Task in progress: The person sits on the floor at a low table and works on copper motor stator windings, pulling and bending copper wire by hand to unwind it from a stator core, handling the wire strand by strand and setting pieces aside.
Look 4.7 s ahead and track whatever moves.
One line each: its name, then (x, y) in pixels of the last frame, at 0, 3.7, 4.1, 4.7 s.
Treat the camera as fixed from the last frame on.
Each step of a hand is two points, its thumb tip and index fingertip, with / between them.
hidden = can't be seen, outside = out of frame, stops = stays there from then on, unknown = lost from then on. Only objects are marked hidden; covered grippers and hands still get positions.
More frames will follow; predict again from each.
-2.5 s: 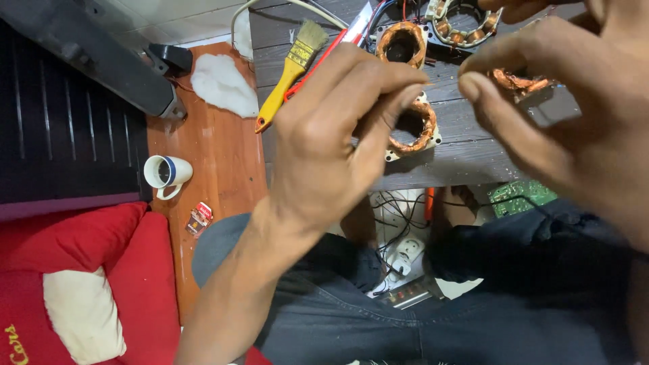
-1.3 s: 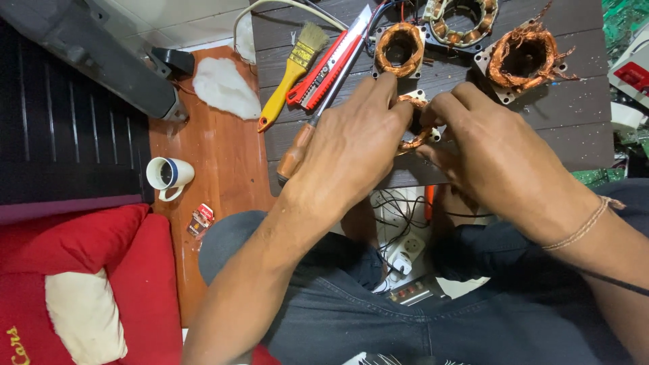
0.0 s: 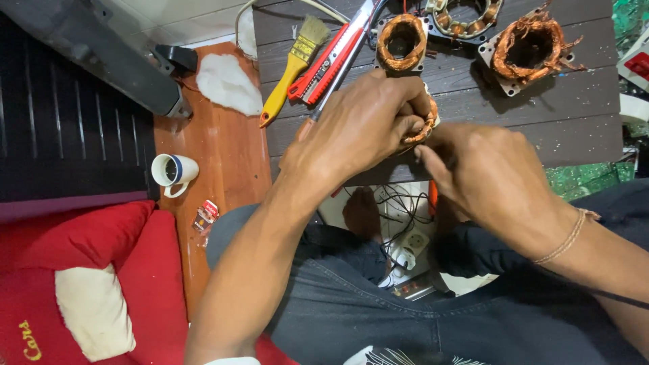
small square stator with copper winding: (418, 122) (384, 126) (384, 126) (412, 118)
left hand: (413, 122)/(420, 117) (467, 96)/(469, 35) (432, 76)/(443, 60) (399, 117)/(377, 123)

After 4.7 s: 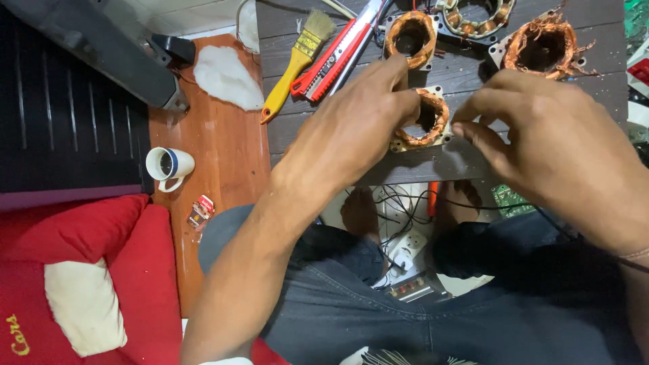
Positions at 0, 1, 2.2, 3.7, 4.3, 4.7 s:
small square stator with copper winding: (421, 119) (428, 120) (430, 121) (431, 119) (435, 103) (435, 103)
left hand: (406, 117)/(385, 122) (406, 119)/(410, 122) (431, 123)/(428, 116) (387, 147)/(402, 146) (459, 135)/(454, 143) (498, 131)/(491, 151)
right hand: (467, 129)/(465, 118) (439, 158)/(463, 161) (432, 178)/(437, 184) (490, 157)/(495, 171) (541, 91)/(552, 91) (536, 88)/(559, 84)

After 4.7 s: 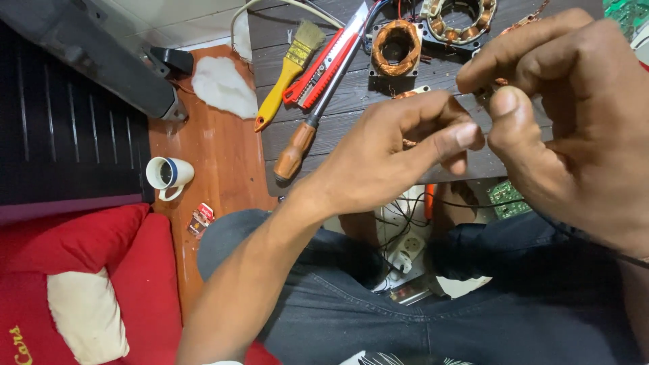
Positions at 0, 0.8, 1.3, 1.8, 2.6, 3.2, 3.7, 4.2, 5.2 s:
small square stator with copper winding: (414, 109) (414, 109) (414, 109) (414, 109) (404, 124) (418, 124) stops
thin copper wire strand: (485, 98) (446, 68) (497, 120) (515, 146) (424, 47) (426, 85) (437, 88) (451, 77) hidden
left hand: (471, 134)/(468, 153) (434, 81)/(444, 73) (480, 126)/(493, 125) (496, 152)/(512, 147) (407, 58)/(417, 54) (418, 87)/(416, 94) (431, 94)/(428, 104) (431, 88)/(444, 74) (393, 96)/(393, 110)
right hand: (505, 92)/(527, 88) (432, 168)/(432, 142) (463, 160)/(439, 139) (461, 146)/(451, 155) (436, 149)/(424, 138) (437, 141)/(441, 132) (441, 89)/(446, 81) (459, 69)/(465, 100) (462, 111)/(471, 109)

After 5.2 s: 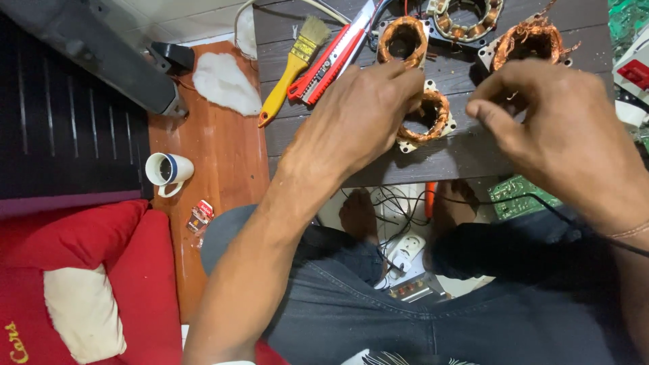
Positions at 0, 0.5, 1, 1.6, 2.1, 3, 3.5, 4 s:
small square stator with copper winding: (424, 117) (431, 116) (431, 117) (438, 122) (437, 116) (430, 113) stops
left hand: (400, 93)/(400, 107) (409, 111)/(409, 122) (416, 119)/(412, 130) (450, 111)/(439, 108) (433, 106)/(431, 109) (429, 111)/(425, 115) (424, 138)/(427, 131) (408, 141)/(407, 151)
right hand: (469, 109)/(478, 106) (450, 151)/(458, 150) (431, 155)/(453, 142) (447, 169)/(456, 177) (439, 160)/(447, 168) (450, 217)/(476, 230) (485, 176)/(478, 185) (452, 150)/(441, 182)

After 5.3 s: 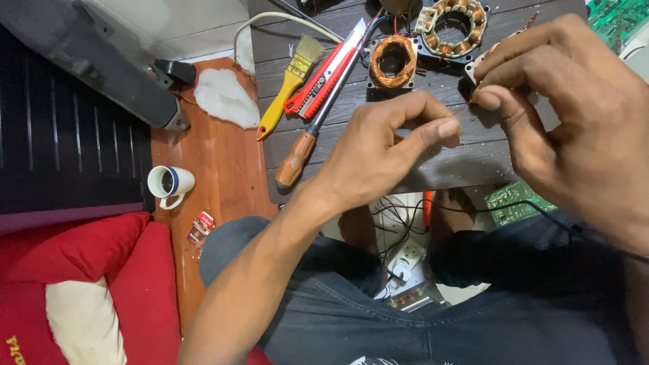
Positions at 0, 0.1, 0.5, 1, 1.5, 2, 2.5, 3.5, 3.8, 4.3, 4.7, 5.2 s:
thin copper wire strand: (473, 99) (470, 101) (457, 106) (463, 99) (453, 99) hidden hidden hidden hidden hidden hidden hidden
left hand: (453, 126)/(454, 137) (453, 132)/(461, 133) (461, 126)/(467, 95) (437, 127)/(432, 140) (412, 136)/(412, 149) (448, 142)/(446, 66) (418, 108)/(420, 112) (382, 138)/(420, 121) (385, 136)/(420, 121) (379, 146)/(398, 147) (413, 134)/(422, 133) (377, 143)/(406, 148)
right hand: (481, 81)/(490, 96) (482, 81)/(491, 93) (461, 106)/(468, 100) (477, 87)/(489, 93) (469, 80)/(467, 95) (444, 106)/(448, 110) (454, 107)/(467, 103) (444, 166)/(447, 156) (441, 163)/(446, 161) (437, 162)/(446, 158) (438, 162)/(444, 161) (432, 162)/(439, 159)

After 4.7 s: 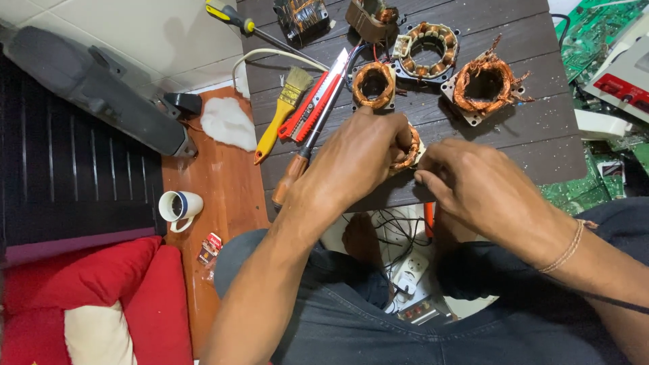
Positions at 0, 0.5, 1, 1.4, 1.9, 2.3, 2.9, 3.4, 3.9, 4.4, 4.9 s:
thin copper wire strand: hidden hidden hidden (410, 173) hidden hidden hidden hidden (414, 130) (409, 135) (410, 139)
left hand: (394, 152)/(403, 151) (361, 162)/(389, 165) (404, 167)/(405, 134) (383, 151)/(408, 130) (391, 141)/(375, 140) (392, 167)/(402, 158) (399, 156)/(390, 157) (400, 147)/(399, 153) (390, 141)/(390, 149) (412, 149)/(404, 146) (407, 154)/(401, 145)
right hand: (421, 177)/(428, 175) (416, 177)/(423, 174) (399, 180)/(425, 175) (416, 186)/(429, 187) (446, 209)/(457, 221) (426, 181)/(444, 190) (405, 178)/(407, 156) (415, 158)/(403, 150) (414, 151)/(410, 143) (416, 136)/(418, 131) (420, 125)/(417, 126)

